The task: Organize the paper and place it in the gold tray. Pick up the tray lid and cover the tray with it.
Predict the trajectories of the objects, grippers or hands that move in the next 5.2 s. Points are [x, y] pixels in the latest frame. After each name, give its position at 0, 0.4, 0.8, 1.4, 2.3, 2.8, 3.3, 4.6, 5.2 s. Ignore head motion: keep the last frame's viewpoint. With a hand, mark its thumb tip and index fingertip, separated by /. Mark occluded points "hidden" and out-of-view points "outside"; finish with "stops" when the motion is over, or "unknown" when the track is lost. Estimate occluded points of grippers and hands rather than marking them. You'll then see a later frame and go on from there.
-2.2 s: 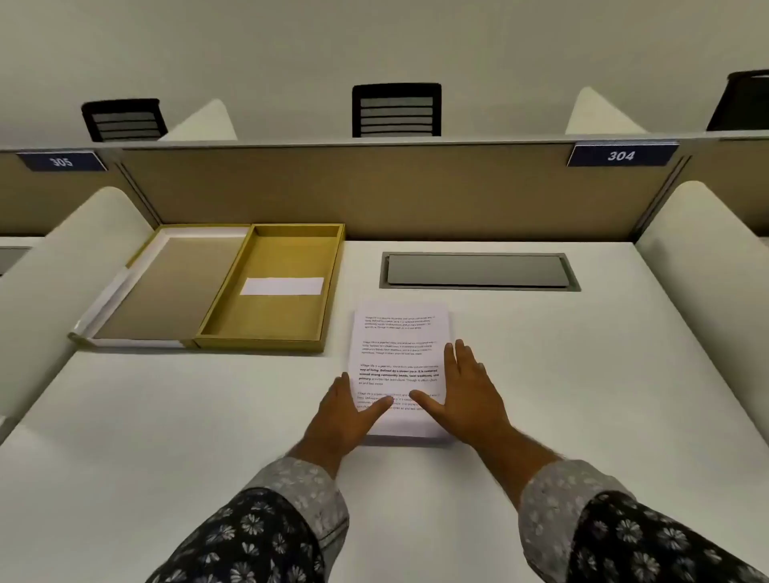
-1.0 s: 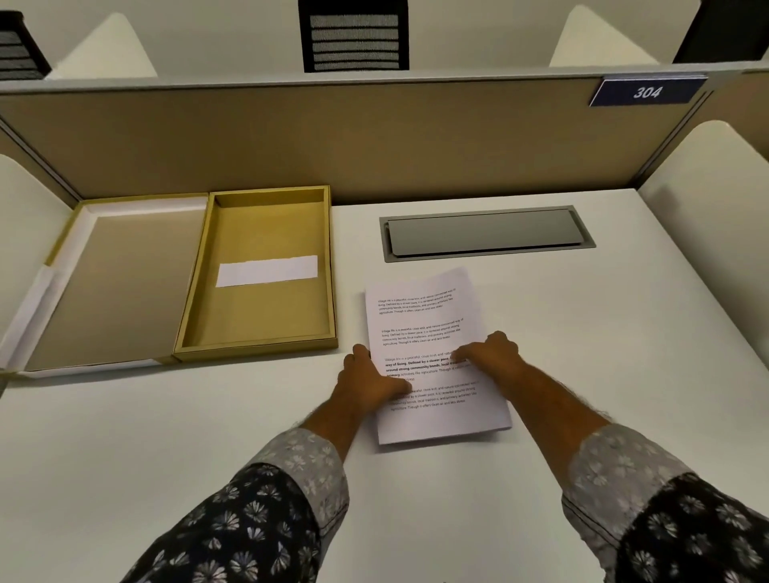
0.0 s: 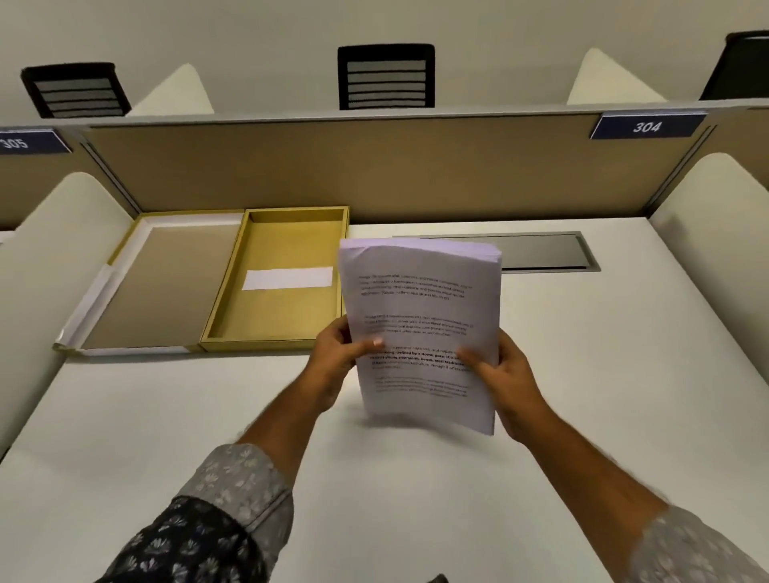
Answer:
stack of printed paper: [423, 334] [419, 349] [422, 345] [350, 300] [276, 268] stops
left hand: [383, 348]/[375, 322] [380, 365]/[370, 336] [391, 393]/[384, 368] [324, 366]/[321, 349] [254, 302]/[247, 289] [255, 301]/[242, 283] [252, 305]/[243, 283] [115, 338]/[104, 354] [64, 334]/[55, 336]
right hand: [460, 350]/[464, 329] [454, 356]/[461, 328] [457, 381]/[454, 362] [395, 365]/[397, 340] [313, 307]/[322, 293] [311, 310]/[328, 290] [312, 309]/[326, 293] [195, 352]/[204, 338] [177, 353]/[185, 354]

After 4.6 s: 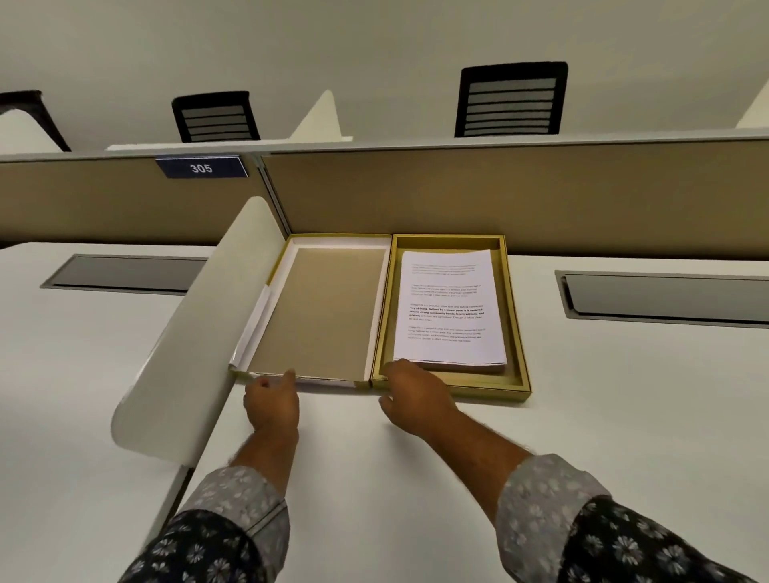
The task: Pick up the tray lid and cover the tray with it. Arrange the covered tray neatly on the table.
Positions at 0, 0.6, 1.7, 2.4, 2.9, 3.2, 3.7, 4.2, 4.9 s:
gold tray lid: [320, 309] [320, 310] [411, 273] [447, 309] [450, 307] [452, 308] [452, 314] [450, 326] [452, 322]
left hand: [296, 368]/[278, 381] [250, 359]/[238, 359] [403, 380]/[381, 335] [407, 397]/[399, 345] [416, 396]/[404, 342] [422, 394]/[406, 338] [424, 371]/[394, 332] [433, 285]/[400, 259] [415, 305]/[391, 284]
right hand: [384, 395]/[387, 377] [356, 391]/[360, 391] [446, 299]/[444, 296] [514, 371]/[530, 376] [522, 367]/[530, 373] [518, 371]/[525, 377] [515, 379]/[526, 378] [486, 287]/[506, 266] [490, 301]/[515, 278]

